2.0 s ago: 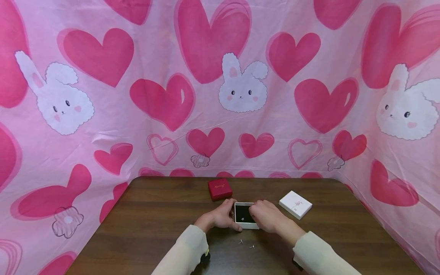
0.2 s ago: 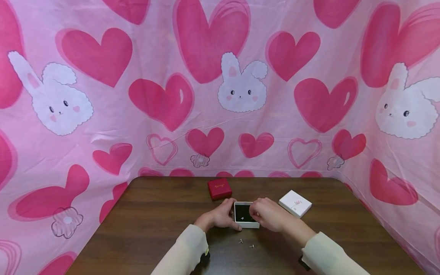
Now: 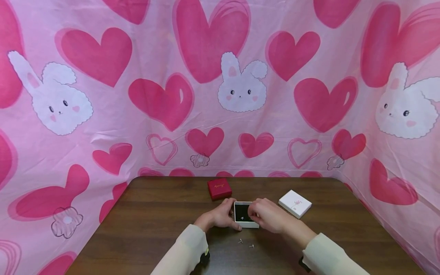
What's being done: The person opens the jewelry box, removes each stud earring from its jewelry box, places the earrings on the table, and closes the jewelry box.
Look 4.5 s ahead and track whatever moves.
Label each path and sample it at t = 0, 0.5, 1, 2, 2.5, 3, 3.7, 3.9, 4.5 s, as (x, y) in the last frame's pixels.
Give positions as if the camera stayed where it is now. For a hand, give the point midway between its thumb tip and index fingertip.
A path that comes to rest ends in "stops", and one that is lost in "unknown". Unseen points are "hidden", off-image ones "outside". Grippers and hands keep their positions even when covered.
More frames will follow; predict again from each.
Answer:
small silver stud earring: hidden (246, 222) (244, 228) (244, 242) (246, 246) hidden hidden hidden (249, 247)
right hand: (251, 221) (248, 227) (246, 232) (246, 245) (248, 250) (249, 252) (245, 250) (244, 248) (242, 236)

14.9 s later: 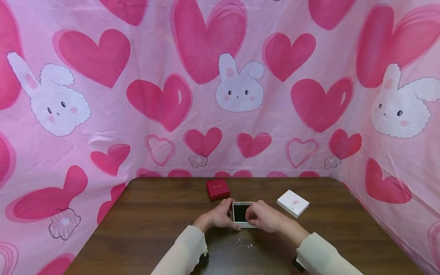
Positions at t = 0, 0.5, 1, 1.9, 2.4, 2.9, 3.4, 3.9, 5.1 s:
small silver stud earring: hidden hidden (246, 231) (247, 240) (248, 243) stops
right hand: (248, 225) (248, 229) (247, 234) (250, 244) (250, 247) (251, 245) (253, 235) (254, 225) (273, 205)

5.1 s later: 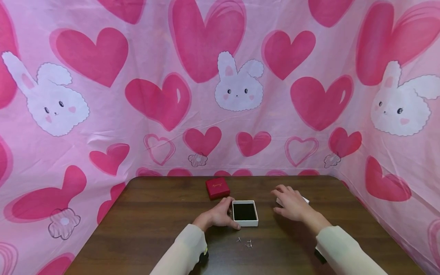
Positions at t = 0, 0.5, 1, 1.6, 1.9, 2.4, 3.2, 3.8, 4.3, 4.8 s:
white jewelry box lid: (293, 202) (293, 202) (293, 201) (292, 202) (291, 201) (285, 201) (274, 202) (267, 205) (264, 207) (261, 208)
right hand: (273, 204) (283, 207) (287, 205) (290, 203) (288, 204) (281, 202) (270, 204) (265, 207) (261, 210) (258, 212)

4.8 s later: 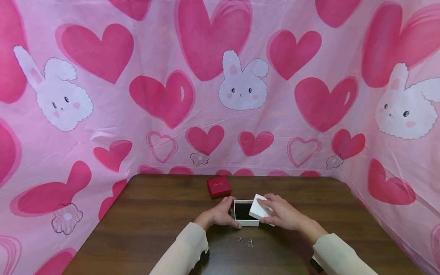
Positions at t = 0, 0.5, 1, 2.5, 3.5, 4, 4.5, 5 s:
white jewelry box lid: (263, 209) (261, 209) (258, 210) (251, 208) (245, 209) stops
right hand: (260, 212) (257, 212) (254, 214) (247, 213) (241, 214) stops

